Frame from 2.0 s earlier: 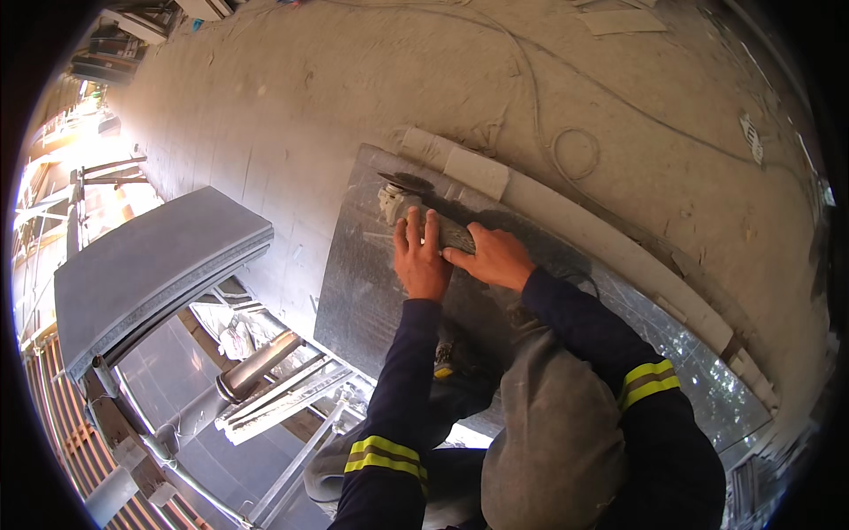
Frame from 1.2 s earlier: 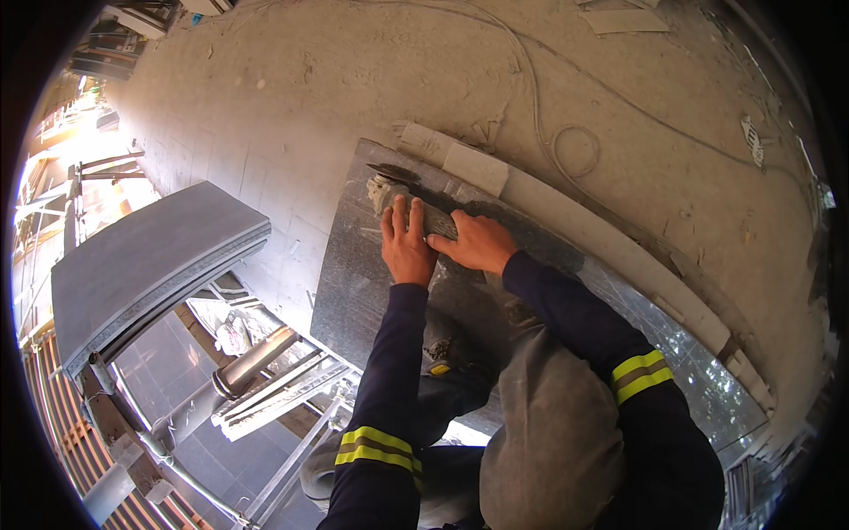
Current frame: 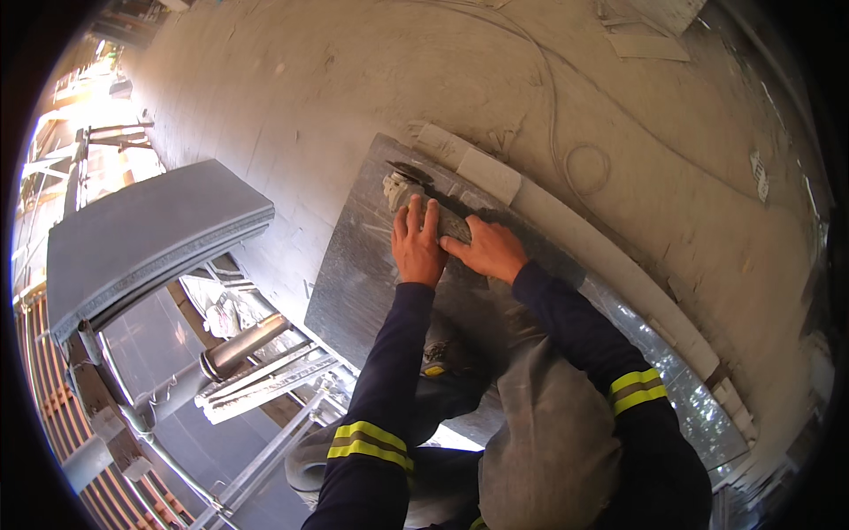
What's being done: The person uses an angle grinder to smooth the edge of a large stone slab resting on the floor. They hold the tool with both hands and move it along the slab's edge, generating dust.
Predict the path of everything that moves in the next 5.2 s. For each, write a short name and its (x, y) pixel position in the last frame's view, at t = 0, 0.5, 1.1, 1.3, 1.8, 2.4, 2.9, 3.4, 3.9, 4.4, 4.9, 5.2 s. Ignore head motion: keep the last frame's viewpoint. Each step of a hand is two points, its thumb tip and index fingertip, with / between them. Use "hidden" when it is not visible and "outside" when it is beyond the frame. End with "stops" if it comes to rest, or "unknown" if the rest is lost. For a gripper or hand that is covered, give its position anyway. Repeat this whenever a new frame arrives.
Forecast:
dusty gray angle grinder: (424, 205) (434, 208) (430, 209) (432, 212) (438, 217) (425, 207) (440, 218) (450, 224) (430, 211) (434, 213) stops
left hand: (437, 235)/(433, 200) (444, 242)/(443, 206) (440, 240)/(438, 206) (444, 243)/(441, 209) (449, 248)/(448, 214) (433, 235)/(433, 202) (450, 247)/(451, 215) (459, 252)/(461, 220) (438, 239)/(439, 205) (444, 240)/(443, 208) stops
right hand: (445, 243)/(472, 229) (455, 250)/(481, 234) (451, 250)/(477, 231) (455, 255)/(481, 233) (462, 260)/(488, 237) (446, 244)/(471, 228) (463, 259)/(489, 235) unknown

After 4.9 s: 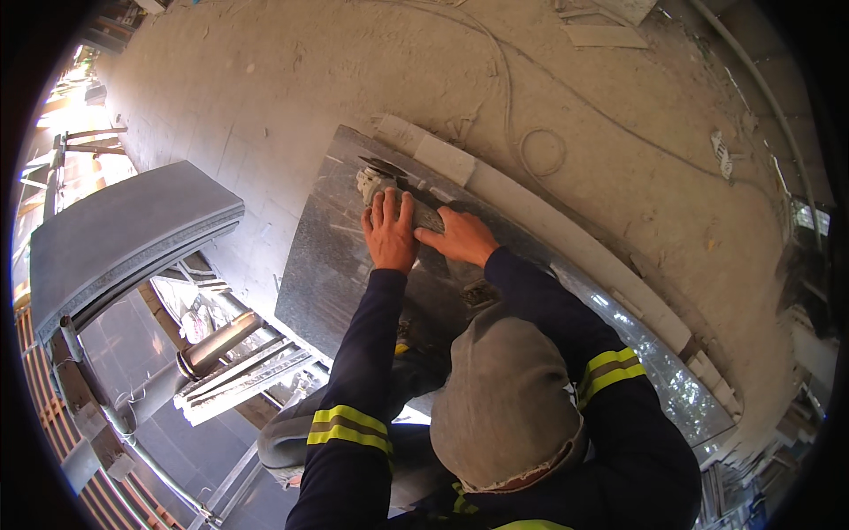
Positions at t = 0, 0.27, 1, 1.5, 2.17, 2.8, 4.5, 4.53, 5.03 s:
dusty gray angle grinder: (398, 199) (398, 198) (381, 187) (391, 193) (398, 198) (404, 201) (419, 214) stops
left hand: (409, 225)/(407, 193) (408, 225)/(406, 193) (388, 212)/(392, 181) unknown
right hand: (420, 234)/(444, 218) (419, 234)/(443, 215) (395, 219)/(419, 202) (405, 226)/(430, 208) (412, 232)/(437, 213) (419, 235)/(443, 215) (436, 253)/(459, 232) (436, 253)/(459, 232) (433, 244)/(457, 225)

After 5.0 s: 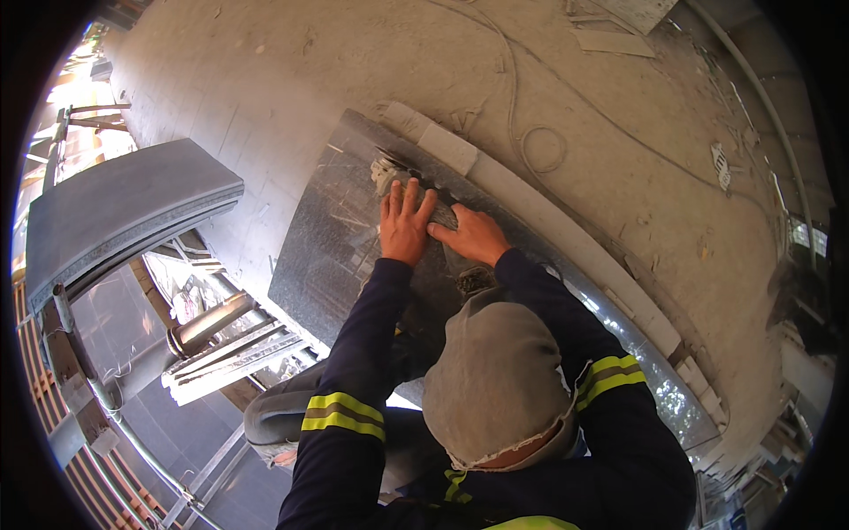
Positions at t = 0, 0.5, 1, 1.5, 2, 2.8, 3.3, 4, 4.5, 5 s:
dusty gray angle grinder: (418, 193) (406, 184) (422, 194) (422, 194) (412, 186) (432, 201) (423, 198) (426, 201) (434, 205) (438, 208)
left hand: (425, 215)/(432, 192) (411, 210)/(419, 181) (428, 218)/(435, 193) (430, 219)/(436, 195) (417, 212)/(424, 185) (438, 227)/(444, 200) (428, 222)/(435, 196) (430, 224)/(437, 197) (439, 231)/(447, 203) (443, 234)/(450, 205)
right hand: (432, 230)/(456, 214) (421, 219)/(444, 202) (436, 232)/(460, 214) (437, 233)/(460, 217) (425, 223)/(448, 205) (446, 241)/(469, 224) (436, 236)/(458, 217) (439, 239)/(461, 223) (449, 245)/(471, 223) (452, 248)/(473, 227)

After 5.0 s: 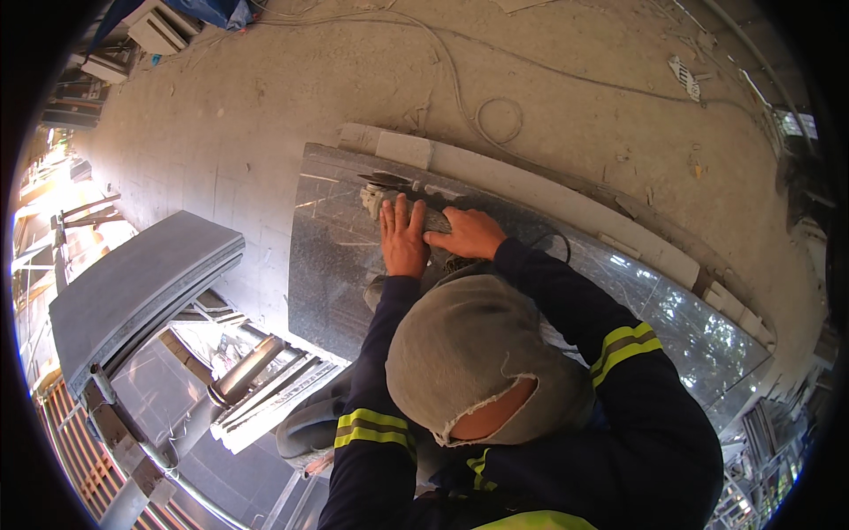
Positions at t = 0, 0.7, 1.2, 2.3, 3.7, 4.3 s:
dusty gray angle grinder: (410, 207) (389, 200) (399, 203) (390, 201) (399, 204) (411, 207)
left hand: (423, 229)/(420, 201) (400, 221)/(399, 194) (410, 226)/(410, 198) (401, 223)/(401, 195) (410, 228)/(410, 199) (422, 231)/(421, 201)
right hand: (431, 240)/(450, 214) (406, 231)/(429, 214) (418, 236)/(440, 212) (407, 232)/(430, 215) (417, 235)/(439, 215) (429, 240)/(452, 213)

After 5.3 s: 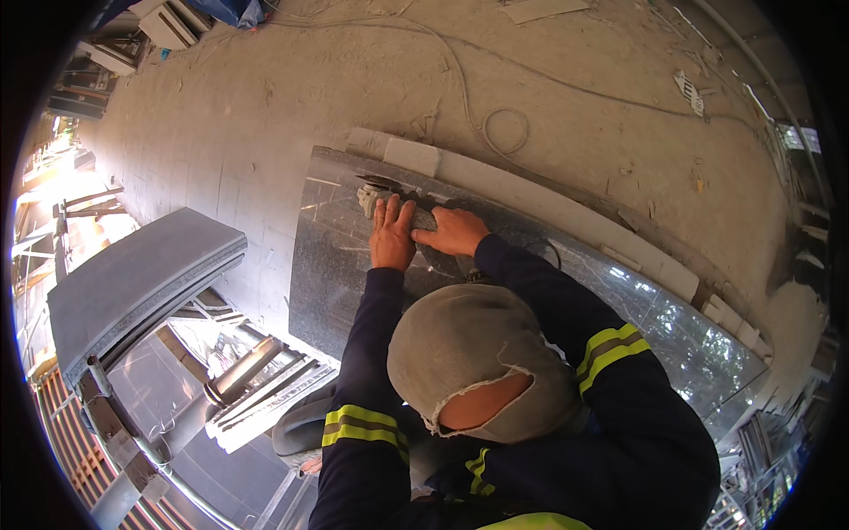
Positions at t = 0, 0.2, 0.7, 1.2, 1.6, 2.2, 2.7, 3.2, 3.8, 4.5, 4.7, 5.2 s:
dusty gray angle grinder: (401, 207) (405, 211) (421, 215) (419, 214) (404, 210) (422, 215) (410, 213) (420, 215) (427, 217) (410, 213) (415, 214) (423, 216)
left hand: (409, 232)/(412, 203) (415, 236)/(417, 207) (431, 240)/(432, 211) (427, 240)/(430, 211) (411, 235)/(415, 206) (431, 240)/(433, 212) (417, 236)/(422, 208) (425, 240)/(429, 211) (434, 243)/(437, 214) (417, 237)/(422, 209) (420, 238)/(425, 210) (428, 242)/(433, 213)
right hand: (416, 238)/(439, 220) (423, 242)/(445, 223) (440, 248)/(462, 229) (437, 247)/(459, 227) (421, 242)/(443, 221) (440, 249)/(462, 228) (427, 245)/(449, 223) (436, 248)/(457, 228) (443, 251)/(465, 226) (427, 245)/(449, 223) (430, 246)/(453, 227) (438, 249)/(460, 232)

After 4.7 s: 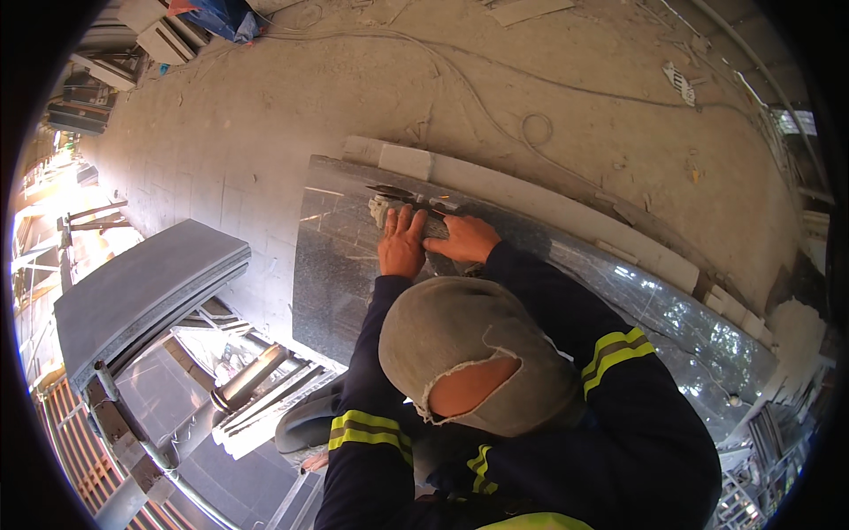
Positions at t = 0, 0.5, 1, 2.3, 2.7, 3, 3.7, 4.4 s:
dusty gray angle grinder: (413, 216) (421, 218) (416, 217) (435, 225) (422, 221) (416, 216) (439, 225) (417, 214)
left hand: (419, 240)/(423, 212) (426, 243)/(430, 215) (422, 239)/(426, 212) (455, 255)/(445, 219) (432, 247)/(432, 216) (421, 240)/(424, 212) (459, 257)/(450, 220) (426, 238)/(428, 211)
right hand: (428, 247)/(450, 228) (436, 249)/(458, 233) (431, 247)/(454, 232) (453, 255)/(475, 238) (440, 251)/(463, 237) (431, 245)/(452, 230) (457, 256)/(477, 235) (435, 245)/(456, 229)

